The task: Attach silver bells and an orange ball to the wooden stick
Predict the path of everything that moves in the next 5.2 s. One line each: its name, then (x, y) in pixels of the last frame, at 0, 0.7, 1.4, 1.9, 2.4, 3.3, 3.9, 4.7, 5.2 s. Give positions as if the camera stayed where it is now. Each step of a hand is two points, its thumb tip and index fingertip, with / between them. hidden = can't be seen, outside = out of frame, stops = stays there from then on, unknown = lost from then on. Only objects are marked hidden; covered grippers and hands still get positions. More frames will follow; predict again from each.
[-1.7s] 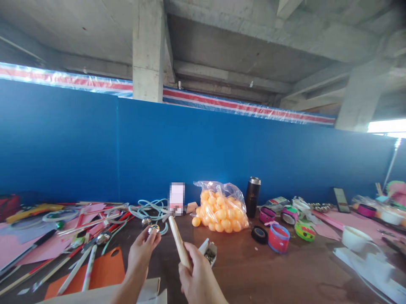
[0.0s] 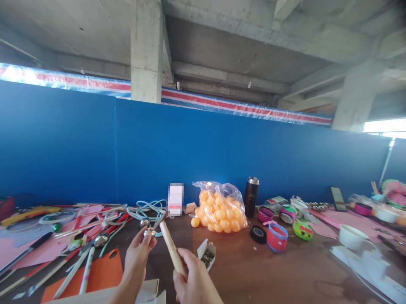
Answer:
small wooden-handled hammer: (171, 247) (174, 245) (171, 248) (170, 251) (173, 248) (174, 247) (173, 266) (176, 283) (176, 283)
wooden stick with silver bells: (150, 234) (151, 233) (150, 234) (150, 235) (152, 234) (152, 234) (159, 234) (178, 242) (177, 241)
left hand: (151, 231)/(149, 226) (154, 231)/(151, 227) (151, 232)/(149, 227) (151, 233)/(150, 230) (151, 231)/(152, 230) (151, 232)/(150, 230) (161, 232)/(160, 230) (180, 241)/(182, 235) (178, 238)/(180, 234)
right hand: (181, 274)/(177, 252) (183, 271)/(179, 249) (181, 276)/(176, 253) (181, 279)/(174, 256) (182, 272)/(177, 252) (183, 273)/(178, 253) (185, 278)/(176, 268) (187, 254)/(182, 240) (187, 258)/(182, 237)

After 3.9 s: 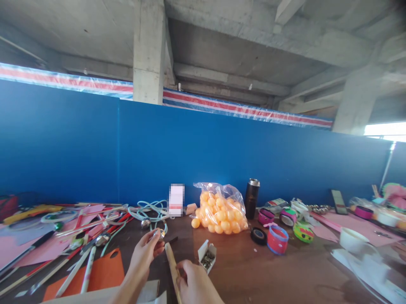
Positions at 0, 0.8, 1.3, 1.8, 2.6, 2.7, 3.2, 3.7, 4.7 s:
small wooden-handled hammer: (173, 267) (175, 286) stops
wooden stick with silver bells: (159, 235) (178, 243) stops
left hand: (160, 233)/(160, 230) (180, 241)/(182, 236) (179, 239)/(180, 234) (179, 241)/(179, 237) (175, 237)/(178, 235) stops
right hand: (185, 279)/(176, 268) (187, 254)/(182, 240) (187, 258)/(182, 238) (186, 263)/(181, 241) (209, 259)/(206, 257) (210, 258)/(206, 259) (209, 258)/(206, 258) (213, 251)/(210, 254) (193, 243)/(193, 248)

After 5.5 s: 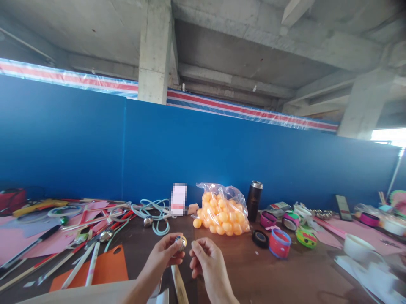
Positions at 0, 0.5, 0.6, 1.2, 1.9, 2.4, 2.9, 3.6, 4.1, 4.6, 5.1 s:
left hand: (182, 239)/(183, 236) (183, 240)/(187, 236) (184, 241)/(188, 236) (184, 242)/(188, 238) (184, 242)/(189, 239) (185, 242)/(189, 240) (185, 242)/(189, 240) (185, 242)/(190, 240) stops

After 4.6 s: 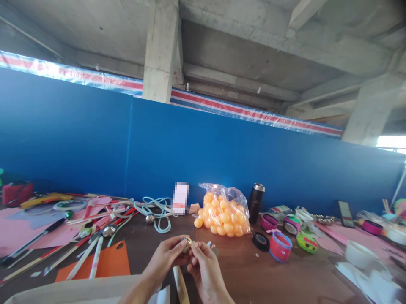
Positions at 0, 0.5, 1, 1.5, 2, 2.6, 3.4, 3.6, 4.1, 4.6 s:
small wooden-handled hammer: (181, 285) (181, 285) (181, 285) (181, 285) (178, 276) (183, 248) (179, 236) (176, 242) (180, 236) (179, 238)
wooden stick with silver bells: (187, 244) (186, 245) (186, 246) (185, 239) (183, 234) (170, 227) (158, 223) stops
left hand: (188, 240)/(193, 237) (189, 242)/(194, 238) (189, 243)/(193, 239) (183, 237)/(187, 230) (179, 234)/(182, 223) (168, 228)/(169, 223) (157, 225)/(156, 222) stops
right hand: (193, 243)/(193, 250) (194, 243)/(194, 253) (192, 244)/(194, 253) (197, 242)/(195, 249) (187, 297)/(185, 285) (186, 273)/(185, 263) (182, 263)/(182, 246) (183, 270)/(180, 251) (185, 262)/(184, 244) (186, 269)/(183, 247)

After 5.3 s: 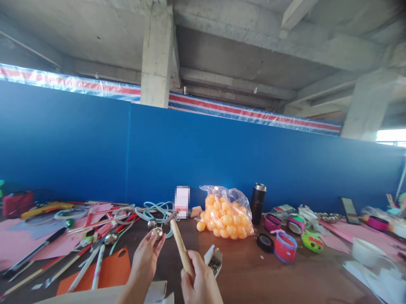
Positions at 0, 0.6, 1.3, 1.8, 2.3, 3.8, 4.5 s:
small wooden-handled hammer: (181, 246) (179, 250) (181, 245) (179, 251) (178, 252) stops
right hand: (190, 277)/(184, 256) (190, 278)/(184, 260) (189, 274)/(184, 254) (190, 281)/(182, 261) stops

